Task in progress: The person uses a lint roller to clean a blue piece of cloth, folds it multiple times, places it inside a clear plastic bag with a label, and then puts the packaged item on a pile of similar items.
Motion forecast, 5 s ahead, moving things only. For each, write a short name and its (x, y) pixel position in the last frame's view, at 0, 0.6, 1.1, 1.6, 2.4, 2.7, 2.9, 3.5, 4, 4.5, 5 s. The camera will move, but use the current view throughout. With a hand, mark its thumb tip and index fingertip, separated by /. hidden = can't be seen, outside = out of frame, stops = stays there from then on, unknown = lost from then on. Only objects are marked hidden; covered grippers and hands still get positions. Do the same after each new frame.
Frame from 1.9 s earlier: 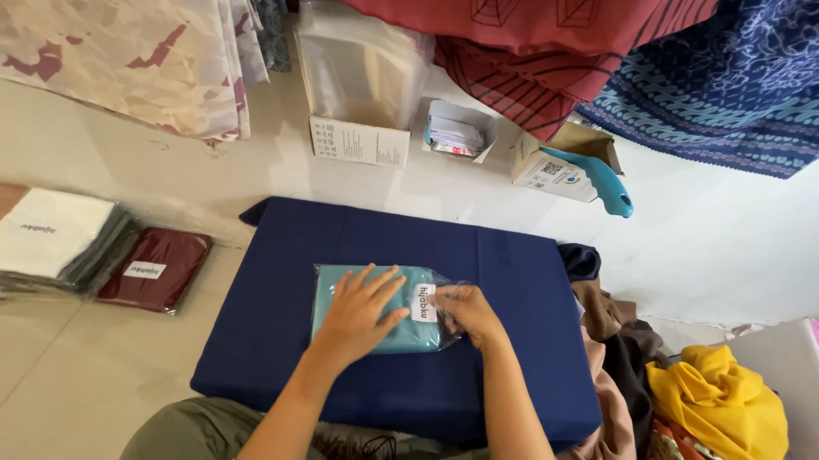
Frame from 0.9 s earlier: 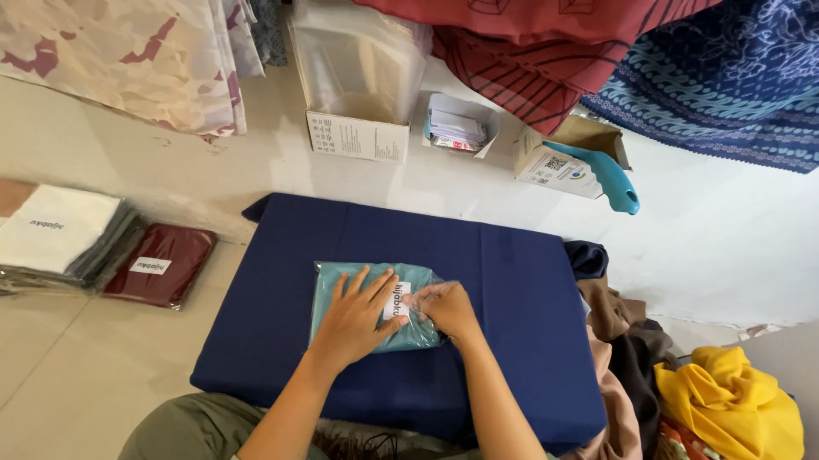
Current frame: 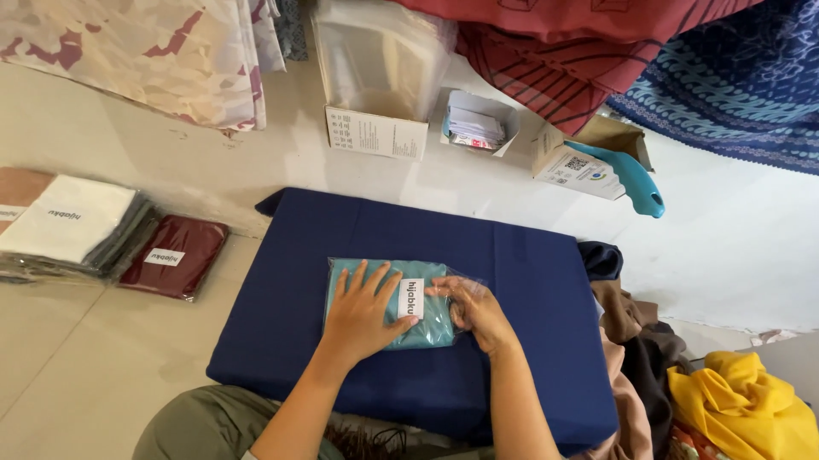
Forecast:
teal cloth in clear plastic bag: (397, 303) (396, 302) (392, 302) (403, 301) (400, 307) (412, 287) (442, 271) (455, 273) (422, 319) (427, 309) (425, 305)
white hijabku label: (411, 298) (400, 298) (389, 302) (389, 300) (375, 310) (385, 300) (418, 299) hidden hidden hidden hidden
left hand: (410, 320)/(398, 275) (411, 319)/(397, 273) (409, 315)/(396, 270) (413, 316)/(397, 270) (431, 278)/(421, 262) (441, 256)/(437, 240) (440, 252)/(436, 232) (410, 274)/(406, 265) (376, 365)/(377, 362) (378, 360)/(376, 343) (372, 348)/(366, 326)
right hand: (453, 280)/(437, 282) (443, 286)/(427, 280) (418, 293)/(409, 272) (497, 282)/(478, 280) (481, 337)/(485, 313) (508, 338)/(516, 302) (498, 316)/(521, 266) (489, 291)/(491, 289) (456, 378)/(451, 373) (465, 365)/(465, 358) (467, 353)/(464, 356)

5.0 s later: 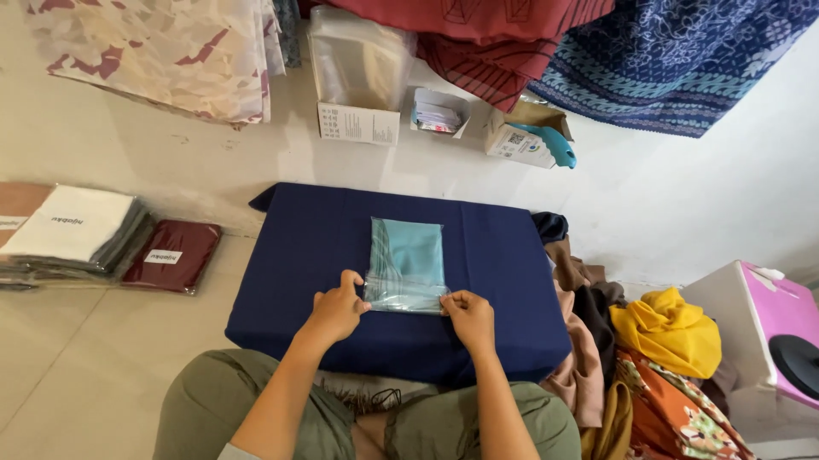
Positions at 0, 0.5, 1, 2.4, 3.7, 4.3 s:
left hand: (365, 304)/(358, 287) (419, 282)/(410, 251) (415, 264)/(399, 239) (409, 265)/(402, 237) (407, 263)/(396, 239) (410, 257)/(404, 238)
right hand: (444, 303)/(442, 306) (449, 304)/(449, 311) (428, 276)/(439, 252) (409, 259)/(417, 239) (407, 260)/(416, 242) (418, 255)/(423, 235)

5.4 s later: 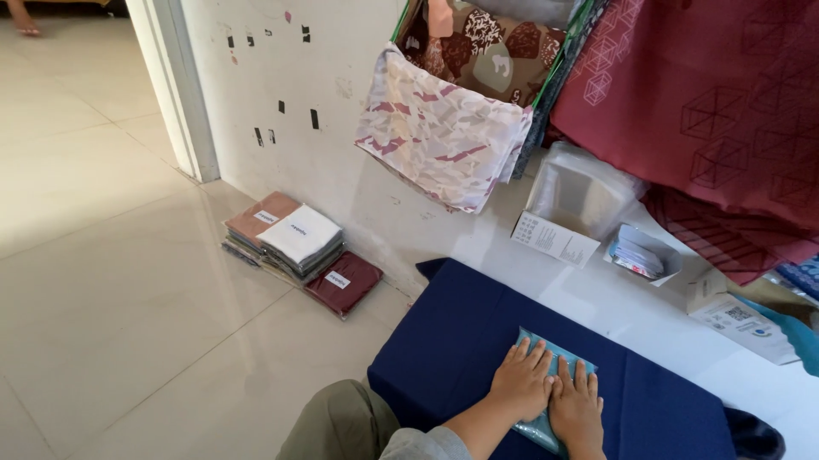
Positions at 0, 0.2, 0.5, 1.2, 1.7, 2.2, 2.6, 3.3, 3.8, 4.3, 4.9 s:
teal cloth in clear plastic bag: (546, 388) (548, 389) (548, 388) (549, 392) (548, 394) (555, 389) (551, 424) (529, 412) (527, 412) (533, 414) (518, 426)
white hijabku label: hidden hidden hidden hidden hidden hidden (553, 441) hidden hidden hidden (528, 425)
left hand: (552, 375)/(547, 351) (554, 375)/(548, 351) (555, 375)/(549, 351) (521, 449)/(539, 405) (526, 431)/(534, 404) (516, 395)/(536, 380) (536, 377)/(525, 380) (531, 384)/(535, 352) (531, 384)/(528, 353) (534, 389)/(532, 357) (538, 400)/(528, 375)
right hand: (556, 378)/(564, 360) (556, 377)/(565, 360) (557, 377)/(565, 360) (561, 376)/(572, 357) outside/(566, 438) (578, 438)/(579, 420) (607, 404)/(614, 400) (532, 389)/(551, 368) (529, 387)/(545, 368) (534, 389)/(548, 372) (552, 406)/(571, 381)

